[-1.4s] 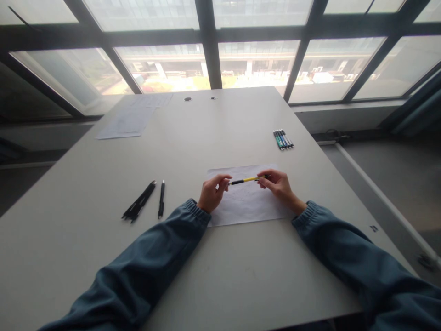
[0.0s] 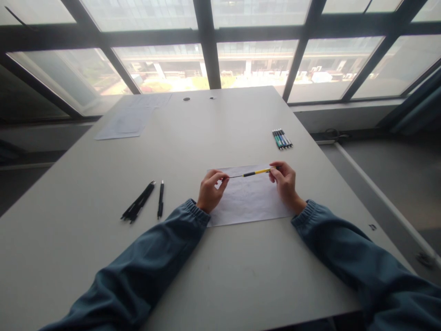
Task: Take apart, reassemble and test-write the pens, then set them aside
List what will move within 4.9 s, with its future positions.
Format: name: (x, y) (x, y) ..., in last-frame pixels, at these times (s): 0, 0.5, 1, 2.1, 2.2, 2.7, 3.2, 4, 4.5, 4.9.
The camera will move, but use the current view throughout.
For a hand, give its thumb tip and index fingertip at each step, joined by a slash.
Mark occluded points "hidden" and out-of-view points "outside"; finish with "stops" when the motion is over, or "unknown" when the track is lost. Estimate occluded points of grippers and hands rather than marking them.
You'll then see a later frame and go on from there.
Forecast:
yellow and black pen barrel: (258, 172) (266, 160) (252, 171) (250, 177) stops
thin ink refill: (239, 176) (231, 170) (240, 178) (245, 182) (245, 183) (246, 180) (245, 183) stops
left hand: (228, 179)/(229, 179) (222, 174)/(223, 175) (231, 181)/(231, 182) (233, 184)/(234, 185) (234, 185)/(235, 185) (229, 180)/(230, 181) (231, 186)/(232, 185) (228, 180)/(228, 181) (224, 183)/(230, 177) (217, 183)/(229, 174)
right hand: (272, 168)/(271, 167) (277, 163)/(278, 163) (262, 171)/(262, 170) (257, 178)/(254, 175) (251, 185)/(249, 183) (257, 178)/(255, 181) (256, 181)/(254, 185) (257, 179)/(256, 183) (257, 179)/(255, 184) (260, 175)/(256, 178)

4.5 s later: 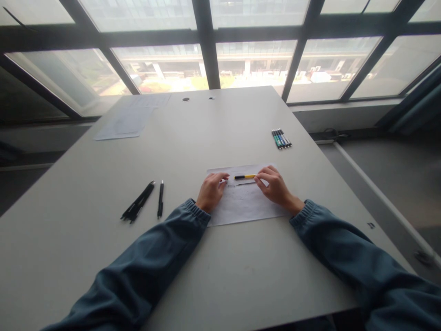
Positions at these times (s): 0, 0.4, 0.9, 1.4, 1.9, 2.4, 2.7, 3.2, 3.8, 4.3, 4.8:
left hand: (224, 183)/(230, 177) (217, 183)/(228, 174) (218, 180)/(228, 176) (228, 182)/(230, 179) (230, 185)/(232, 184) (230, 185)/(231, 187) (230, 184)/(231, 185) (230, 184)/(230, 184) (234, 186)/(235, 186) (236, 187)/(236, 181) (228, 184)/(228, 179)
right hand: (256, 179)/(255, 183) (259, 175)/(256, 178) (272, 171)/(264, 167) (265, 173)/(259, 172) (255, 182)/(253, 185) (255, 183)/(254, 186) (255, 182)/(254, 185) (253, 183)/(253, 187) (251, 186)/(250, 189) (251, 187)/(248, 189) (254, 181)/(251, 184)

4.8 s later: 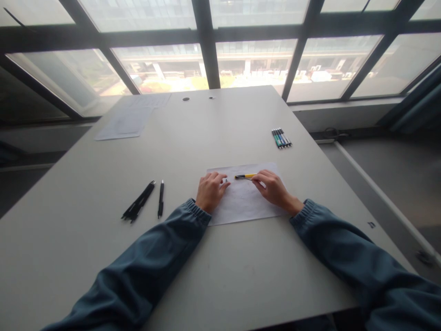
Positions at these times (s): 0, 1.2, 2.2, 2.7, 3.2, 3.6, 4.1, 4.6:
yellow and black pen barrel: (249, 177) (249, 177) (249, 177) (249, 177) (250, 176) (252, 177) (259, 171) (261, 170)
thin ink refill: (247, 178) (245, 181) (243, 185) (244, 186) (243, 186) (242, 184) (238, 176) (233, 171)
left hand: (229, 183)/(228, 179) (232, 181)/(233, 181) (234, 184)/(236, 182) (233, 183)/(236, 182) (233, 183)/(235, 182) (232, 183)/(235, 182) (227, 178)/(228, 177) (222, 175)/(223, 173)
right hand: (254, 180)/(252, 184) (253, 182)/(251, 185) (250, 188)/(248, 190) (260, 174)/(253, 174) (254, 181)/(251, 177) (256, 179)/(256, 180) (261, 172)/(258, 172) (263, 172)/(259, 171)

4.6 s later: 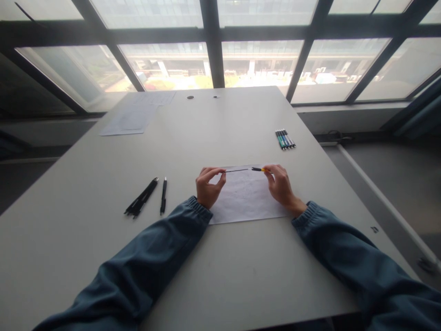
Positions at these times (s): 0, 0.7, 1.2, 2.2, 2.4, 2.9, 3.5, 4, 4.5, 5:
yellow and black pen barrel: (264, 170) (258, 173) (254, 176) (252, 180) (252, 180) (252, 181) stops
left hand: (225, 174)/(226, 172) (228, 176)/(230, 175) (230, 178)/(232, 177) (238, 183)/(238, 179) (238, 183)/(237, 179) (239, 184)/(237, 182) (239, 186)/(237, 182) (239, 185)/(238, 182) (236, 181)/(233, 175) (235, 180)/(230, 191)
right hand: (265, 172)/(262, 171) (262, 174)/(259, 175) (258, 178)/(255, 178) (254, 182)/(251, 183) (254, 182)/(251, 183) (254, 183)/(251, 184) stops

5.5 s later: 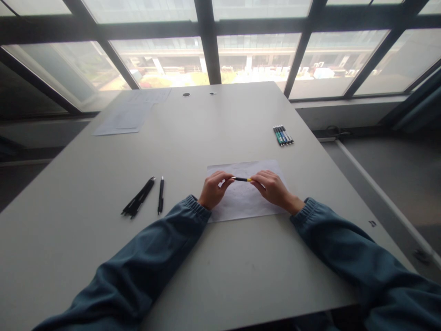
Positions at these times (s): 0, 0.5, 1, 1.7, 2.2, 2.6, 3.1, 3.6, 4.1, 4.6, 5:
yellow and black pen barrel: (251, 180) (251, 180) (250, 182) (251, 180) (250, 181) (250, 181) (250, 181) (255, 172) (271, 175) (271, 177) (278, 170)
small silver pen tip: (232, 178) (232, 179) (231, 181) (233, 178) (232, 180) (232, 179) (233, 179) (238, 179) (258, 189) (262, 192) (266, 174)
left hand: (235, 180)/(234, 179) (238, 185)/(234, 172) (232, 177)/(228, 187) (236, 181)/(234, 175) (232, 177)/(229, 187) (235, 179)/(232, 182) (235, 180)/(233, 181) (236, 181)/(233, 181) (223, 171)/(226, 174) (222, 172)/(226, 173) (223, 183)/(230, 182)
right hand: (251, 182)/(250, 184) (251, 182)/(251, 184) (251, 183)/(250, 184) (251, 182)/(251, 184) (250, 184)/(250, 184) (251, 183)/(251, 184) (251, 183)/(251, 184) (267, 165)/(263, 166) (287, 153)/(280, 168) (278, 157)/(274, 163) (289, 152)/(274, 162)

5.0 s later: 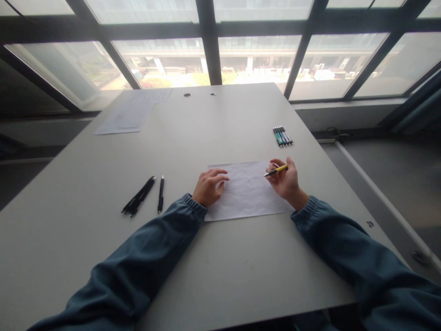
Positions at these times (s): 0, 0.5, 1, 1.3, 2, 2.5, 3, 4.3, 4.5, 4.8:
yellow and black pen barrel: (277, 170) (276, 170) (266, 183) (265, 183) (265, 183) (261, 183) (253, 180) (237, 174) stops
small silver pen tip: (266, 175) (254, 168) (248, 184) (248, 186) (248, 183) (238, 180) (232, 183) (218, 170) stops
left hand: (223, 183)/(230, 181) (234, 198)/(235, 182) (237, 200)/(237, 182) (237, 199)/(237, 181) unknown
right hand: (289, 153)/(274, 163) (266, 164)/(265, 167) (251, 182)/(254, 185) (250, 183)/(254, 186) (251, 181)/(255, 184) (253, 181)/(247, 180) (253, 178)/(250, 179) (255, 175)/(253, 174) (254, 178)/(252, 175) (254, 179)/(251, 180)

